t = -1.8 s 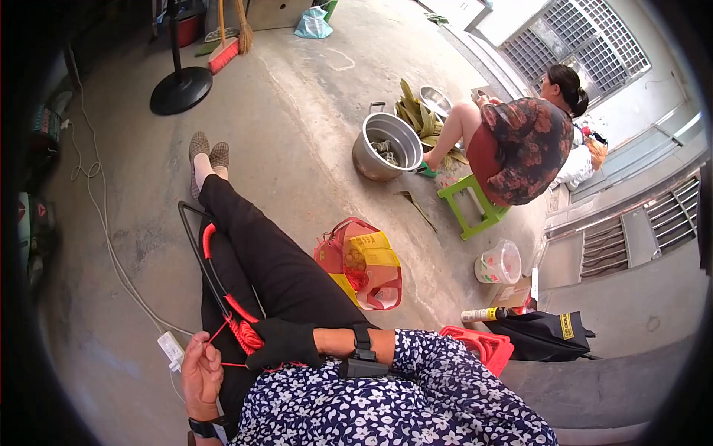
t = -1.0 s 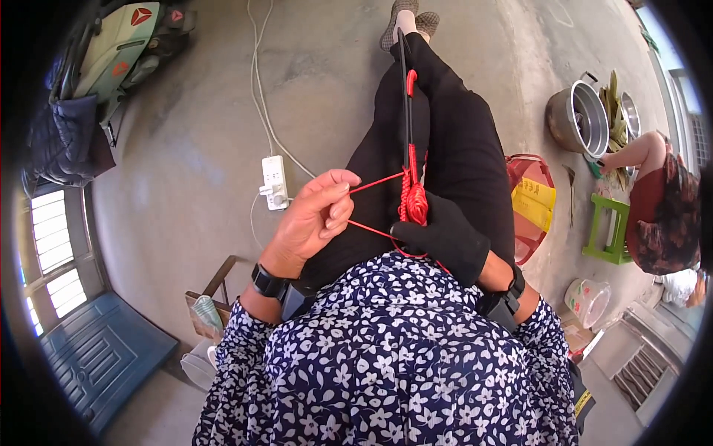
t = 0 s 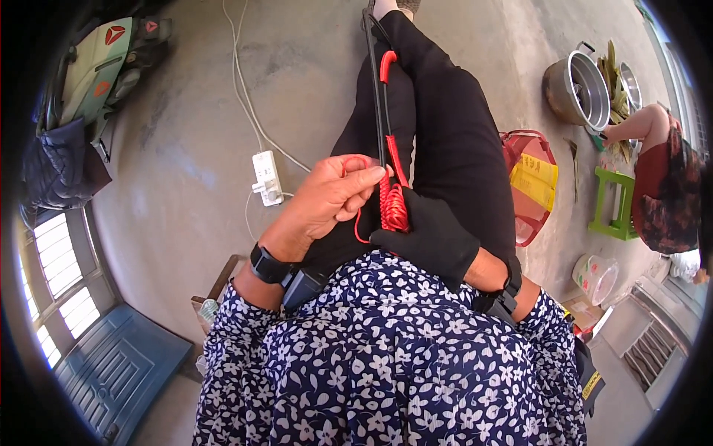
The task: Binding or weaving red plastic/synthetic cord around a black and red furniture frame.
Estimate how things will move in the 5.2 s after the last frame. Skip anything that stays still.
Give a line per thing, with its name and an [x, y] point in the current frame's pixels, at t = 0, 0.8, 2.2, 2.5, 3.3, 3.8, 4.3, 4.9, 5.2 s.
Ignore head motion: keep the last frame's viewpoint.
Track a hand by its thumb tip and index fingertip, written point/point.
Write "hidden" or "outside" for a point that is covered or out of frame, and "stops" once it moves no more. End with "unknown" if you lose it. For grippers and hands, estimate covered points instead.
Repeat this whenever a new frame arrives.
bundle of red cord: [396, 209] [546, 170] [273, 162] [390, 170] [386, 175] [572, 297] [432, 221] [461, 182] [407, 168]
left hand: [378, 166]/[388, 175] [316, 191]/[340, 200] [287, 164]/[291, 132] [407, 196]/[391, 151] [387, 180]/[386, 164] [322, 125]/[400, 120] [317, 238]/[321, 252] [375, 168]/[386, 147] [385, 188]/[389, 160]
right hand: [376, 240]/[385, 190] [565, 137]/[549, 120] [473, 179]/[451, 192] [474, 223]/[475, 245] [421, 187]/[421, 167] [520, 158]/[516, 139] [406, 183]/[392, 185] [457, 157]/[461, 143] [424, 180]/[409, 160]

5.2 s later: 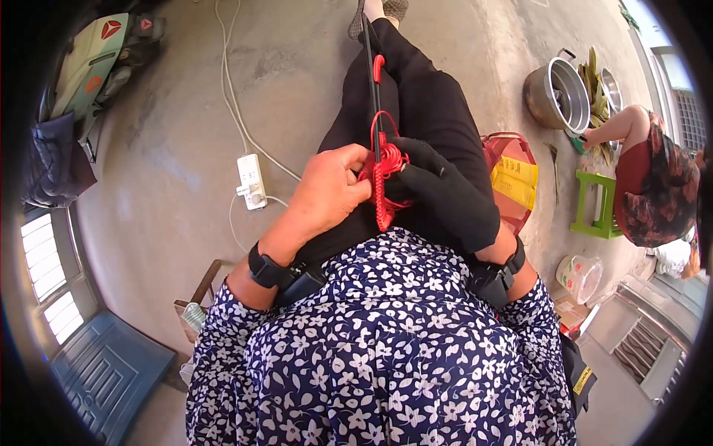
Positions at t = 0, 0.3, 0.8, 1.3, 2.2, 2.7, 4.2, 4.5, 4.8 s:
bundle of red cord: [390, 163] [308, 136] [123, 181] [357, 173] [372, 158] [549, 231] [367, 168] [140, 175] [156, 143]
left hand: [368, 183]/[372, 157] [290, 141]/[291, 116] [75, 186]/[94, 133] [383, 187]/[363, 153] [355, 158]/[358, 134] [299, 122]/[352, 117] [348, 166]/[346, 153] [95, 157]/[119, 107] [121, 134]/[154, 90]
right hand: [406, 173]/[392, 155] [439, 162]/[433, 130] [359, 185]/[347, 157] [470, 195]/[457, 202] [412, 168]/[409, 152] [541, 162]/[535, 147] [432, 153]/[427, 127] [365, 150]/[369, 108] [422, 150]/[419, 137]

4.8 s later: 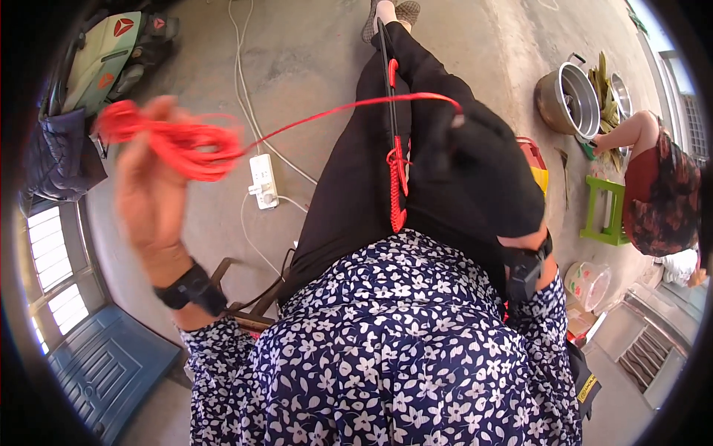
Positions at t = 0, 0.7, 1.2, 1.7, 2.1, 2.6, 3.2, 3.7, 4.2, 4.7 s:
bundle of red cord: [173, 138] [292, 131] [382, 160] [577, 225] [422, 210] [471, 160] [325, 129] [240, 154] [341, 145] [385, 175]
left hand: [137, 128]/[171, 87] [288, 128]/[287, 109] [369, 162]/[370, 140] [313, 111]/[376, 104] [284, 221]/[293, 224] [346, 132]/[367, 122] [311, 117]/[324, 108] [239, 123]/[258, 111] [339, 135]/[328, 117] [373, 171]/[382, 158]
right hand: [434, 153]/[431, 140] [457, 133]/[453, 120] [427, 177]/[426, 166] [513, 155]/[508, 139] [404, 182]/[388, 189] [473, 142]/[474, 132] [451, 133]/[465, 100] [450, 171]/[441, 132] [486, 119]/[480, 102] [411, 188]/[408, 177]

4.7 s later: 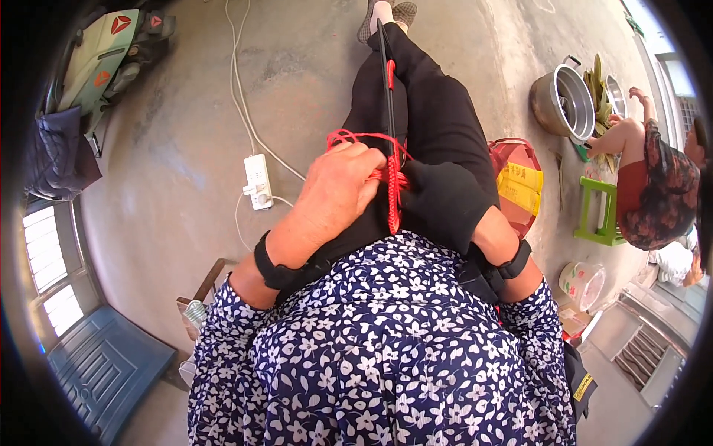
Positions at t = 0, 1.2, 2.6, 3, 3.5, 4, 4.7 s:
bundle of red cord: [381, 175] [412, 201] [272, 121] [262, 126] [347, 146] [362, 179] [377, 176]
left hand: [370, 171]/[379, 159] [291, 224]/[295, 234] [216, 98]/[253, 81] [268, 111]/[275, 101] [344, 135]/[342, 119] [345, 179]/[350, 168] [363, 183]/[366, 169]
right hand: [407, 188]/[404, 178] [385, 194]/[380, 194] [413, 141]/[420, 95] [431, 144]/[439, 137] [469, 113]/[465, 95] [385, 184]/[391, 173] [389, 192]/[392, 183]

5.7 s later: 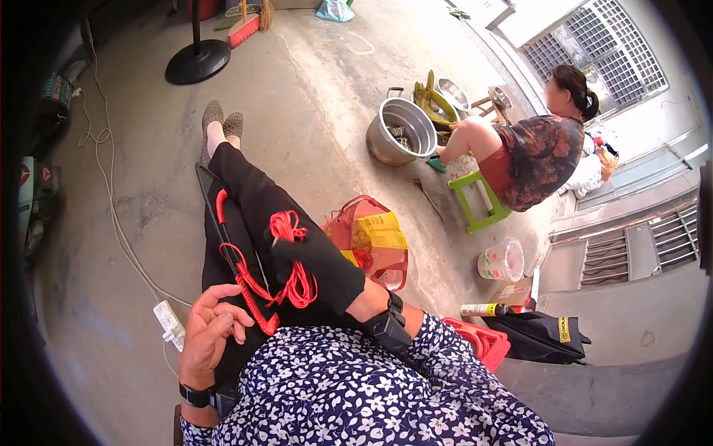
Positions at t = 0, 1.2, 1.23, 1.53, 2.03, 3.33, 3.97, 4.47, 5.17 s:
bundle of red cord: [292, 254] [272, 291] [270, 297] [264, 313] [262, 314] [348, 225] [262, 288] [181, 284] [123, 310]
black metal frame with red wrapping: [230, 259] [230, 259] [229, 257] [222, 261] [221, 255] [211, 265] stops
left hand: [228, 313]/[235, 286] [189, 300]/[211, 294] [194, 305]/[212, 298] [207, 322]/[218, 324] [229, 278]/[236, 279] [206, 331]/[220, 334] [245, 303]/[241, 287] [169, 283]/[171, 268] [121, 299]/[122, 280]
right hand: [282, 239]/[278, 244] [269, 312]/[277, 299] [266, 319]/[274, 303] [261, 337]/[266, 314] [262, 338]/[258, 315] [357, 188]/[342, 188] [273, 298]/[268, 281] [271, 253]/[272, 221] [260, 260]/[257, 269]

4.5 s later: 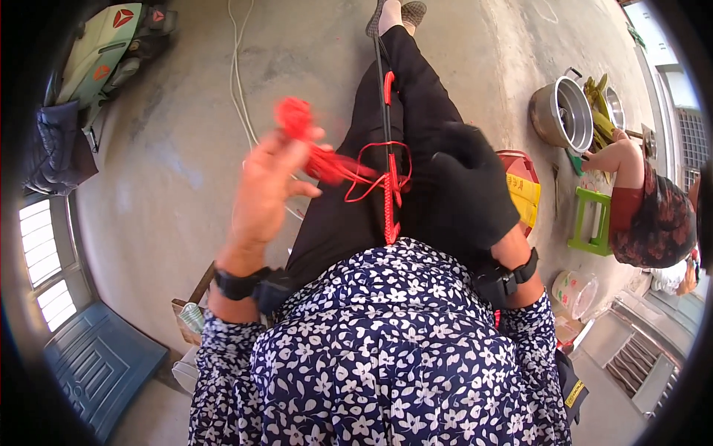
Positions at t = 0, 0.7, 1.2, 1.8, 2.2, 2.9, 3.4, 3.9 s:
bundle of red cord: [314, 147] [217, 152] [357, 163] [265, 66] [320, 93] [499, 143] [524, 195] [404, 197]
left hand: [301, 140]/[307, 125] [223, 138]/[233, 117] [367, 166]/[354, 146] [239, 72]/[262, 53] [305, 116]/[305, 95] [368, 185]/[383, 144] [256, 145]/[306, 139] [277, 257]/[288, 265]
right hand: [435, 162]/[446, 129] [449, 166]/[439, 174] [478, 155]/[471, 140] [404, 190]/[399, 156] [403, 185]/[394, 178] [501, 159]/[494, 131] [517, 200]/[502, 177] [385, 204]/[380, 212]

